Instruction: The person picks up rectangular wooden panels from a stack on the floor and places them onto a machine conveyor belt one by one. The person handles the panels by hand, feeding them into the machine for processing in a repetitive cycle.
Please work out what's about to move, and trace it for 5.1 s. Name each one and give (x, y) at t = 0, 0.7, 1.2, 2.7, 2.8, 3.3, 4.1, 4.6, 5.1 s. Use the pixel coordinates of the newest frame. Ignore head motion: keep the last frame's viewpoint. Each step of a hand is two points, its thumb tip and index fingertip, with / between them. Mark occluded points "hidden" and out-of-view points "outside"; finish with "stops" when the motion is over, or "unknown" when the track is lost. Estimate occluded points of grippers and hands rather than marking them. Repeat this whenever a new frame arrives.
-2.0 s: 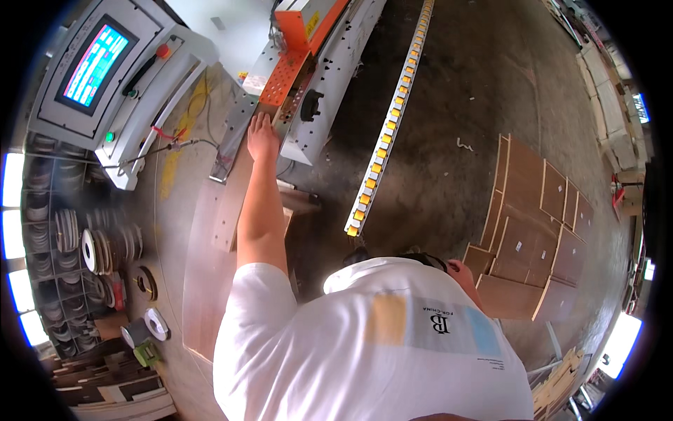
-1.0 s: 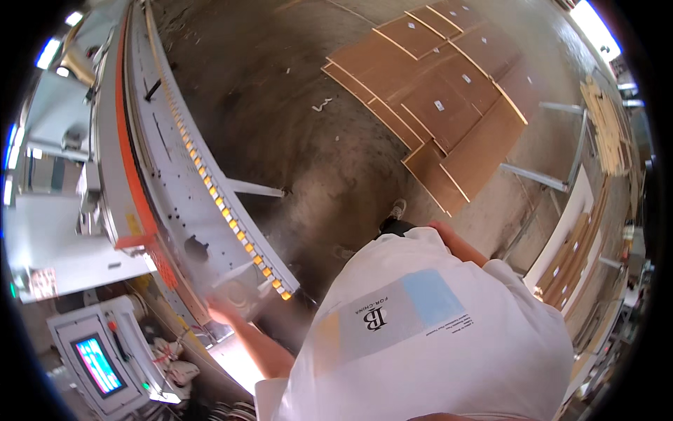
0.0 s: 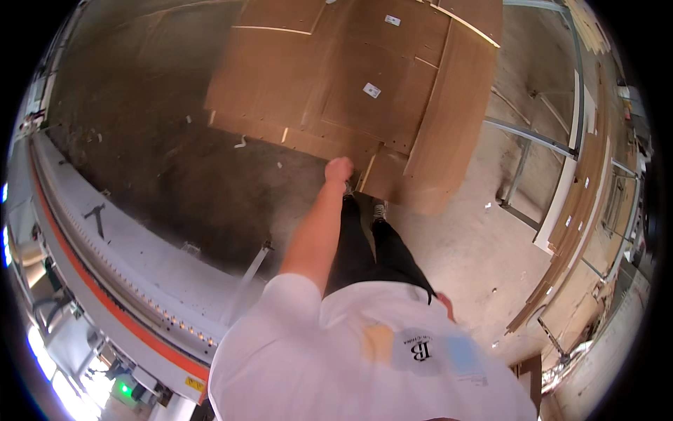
small rectangular wooden panel: (376, 93) (370, 86) (358, 184) (237, 362) (243, 368) (249, 372) (228, 363) (206, 355) (178, 354)
left hand: (348, 159)/(349, 158) (350, 106)/(353, 109) (316, 212)/(318, 214) (269, 363)/(279, 360) (272, 367)/(277, 361) (278, 369)/(278, 358) (253, 359)/(254, 348) (225, 355)/(226, 347) (228, 301)/(229, 295)
right hand: (433, 295)/(431, 295) (411, 312)/(408, 313) (422, 202)/(423, 176) (200, 267)/(190, 248) (220, 267)/(210, 252) (286, 248)/(280, 233) (301, 258)/(298, 244) (365, 252)/(368, 241) (388, 224)/(389, 221)

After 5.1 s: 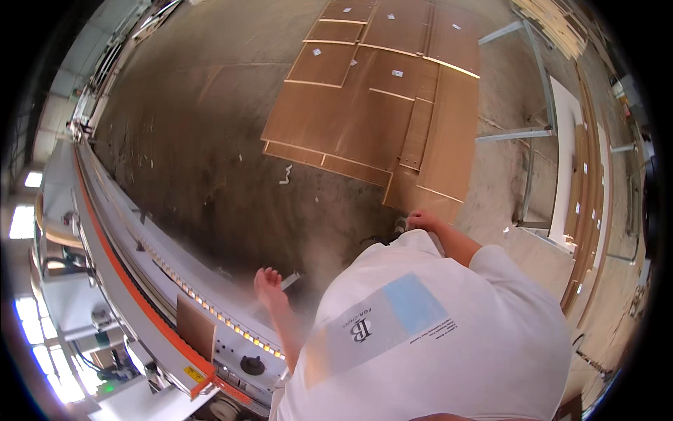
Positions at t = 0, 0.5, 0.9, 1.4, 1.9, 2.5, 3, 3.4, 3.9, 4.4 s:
wide wooden panel: (454, 38) (454, 38) (454, 38) (454, 38) (454, 38) (454, 38) (454, 38) (454, 38) (454, 38) (438, 89)
long wooden plank: (452, 121) (452, 121) (452, 121) (452, 127) (443, 144) (431, 142) (416, 155) (391, 163) (365, 152) (339, 168)
left hand: (260, 272)/(262, 270) (337, 253)/(340, 253) (343, 282)/(342, 285) (325, 265)/(324, 267) (329, 264)/(329, 267) (410, 244)/(409, 251) (403, 236)/(404, 242) (358, 254)/(359, 259) (295, 239)/(294, 239) (397, 262)/(398, 263)
right hand: (407, 222)/(408, 223) (432, 217)/(431, 220) (429, 194)/(426, 199) (418, 203)/(418, 208) (388, 238)/(385, 240) (432, 264)/(432, 265) (433, 248)/(434, 247) (422, 256)/(422, 256) (430, 192)/(430, 195) (429, 125)/(427, 132)

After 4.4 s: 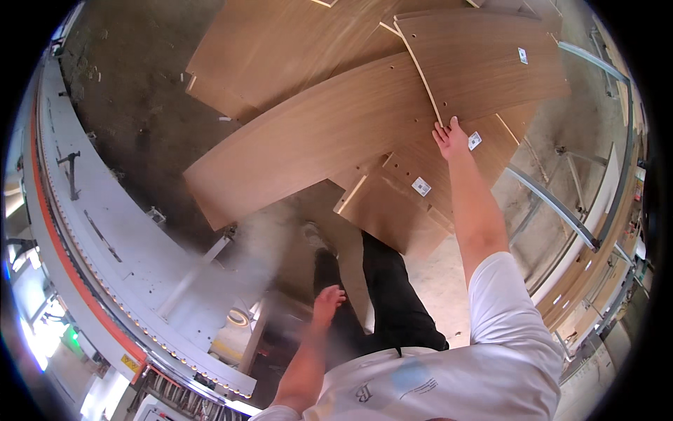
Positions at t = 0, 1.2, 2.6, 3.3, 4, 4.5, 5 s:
wide wooden panel: (484, 65) (307, 262) (193, 352) (147, 321) (67, 241) stops
wide wooden panel with grooved edge: hidden hidden hidden (490, 65) (490, 65) (498, 77) (449, 122)
left hand: (336, 290)/(338, 286) (232, 325)/(250, 323) (203, 371)/(198, 372) (177, 352)/(174, 347) (321, 327)/(322, 323) (323, 294)/(325, 291) (341, 186)/(345, 189)
right hand: (454, 117)/(445, 122) (446, 229)/(430, 228) (253, 336)/(259, 331) (214, 308)/(226, 292) (452, 126)/(444, 135) (455, 144)/(442, 144) (390, 224)/(374, 219)

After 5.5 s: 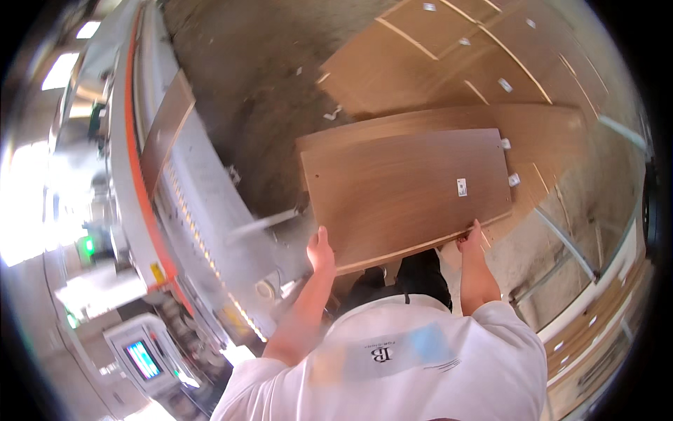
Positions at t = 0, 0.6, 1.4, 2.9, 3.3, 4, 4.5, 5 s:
wide wooden panel with grooved edge: (408, 195) (257, 280) (239, 287) (162, 155) stops
long wooden plank: (442, 118) (442, 118) (442, 118) (442, 118) (442, 118) (383, 153) (463, 254) (445, 270)
left hand: (320, 228)/(328, 239) (235, 307)/(246, 308) unknown
right hand: (476, 217)/(466, 223) (411, 231)/(402, 231) (311, 288)/(313, 296) (406, 279)/(410, 280) (397, 299)/(408, 301) (390, 279)/(397, 281) (404, 260)/(409, 260) (399, 290)/(385, 281)

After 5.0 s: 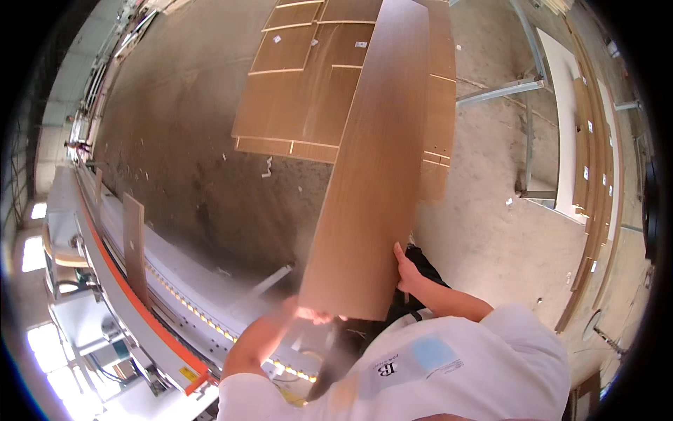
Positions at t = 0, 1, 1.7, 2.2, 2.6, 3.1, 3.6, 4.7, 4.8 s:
long wooden plank: (379, 158) (298, 274) (321, 258) (325, 260) (288, 263) (268, 285) (259, 279) (171, 145) (171, 145)
left hand: (338, 291)/(346, 303) (266, 367)/(271, 360) (299, 355)/(284, 358) (297, 348)/(284, 355) (273, 366)/(274, 382) (264, 380)/(280, 384) (250, 373)/(266, 377) (274, 285)/(275, 278) (313, 277)/(312, 270)
right hand: (395, 243)/(380, 248) (367, 276)/(376, 272) (387, 166)/(388, 172) (387, 140)/(388, 148) (343, 145)/(346, 157) (298, 193)/(312, 199) (276, 184)/(289, 183) (393, 242)/(398, 237) (411, 226)/(416, 228)

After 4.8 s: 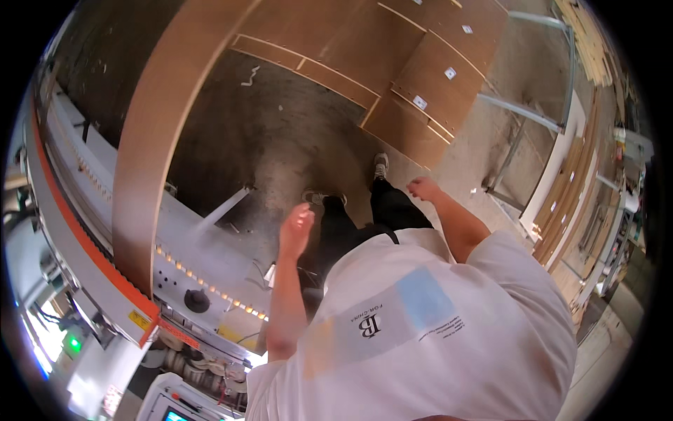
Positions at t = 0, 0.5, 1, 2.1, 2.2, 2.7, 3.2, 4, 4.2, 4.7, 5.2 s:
short wooden strip with label: (424, 109) (424, 109) (450, 130) (550, 232) (554, 239) (565, 233) (565, 229) hidden hidden hidden hidden
square wooden panel: (441, 82) (441, 82) (441, 82) (441, 82) (441, 82) (441, 82) (441, 82) (441, 82) (441, 82) (445, 79) (464, 80)
left hand: (307, 217)/(306, 209) (351, 248)/(349, 245) (376, 239)/(373, 235) (485, 248)/(483, 236) (479, 245)/(473, 236) (506, 246)/(501, 242) (500, 248)/(493, 245) (408, 260)/(407, 259) (420, 260)/(419, 259) (431, 246)/(426, 246) (448, 181)/(440, 172)
right hand: (406, 187)/(408, 189) (425, 119)/(418, 123) (432, 133)/(430, 135) (530, 248)/(534, 249) (535, 254)/(540, 254) (552, 246)/(555, 247) (552, 240)/(555, 242) (497, 195)/(494, 199) (479, 166)/(477, 169) (449, 116)/(455, 123) (462, 126)/(461, 130)

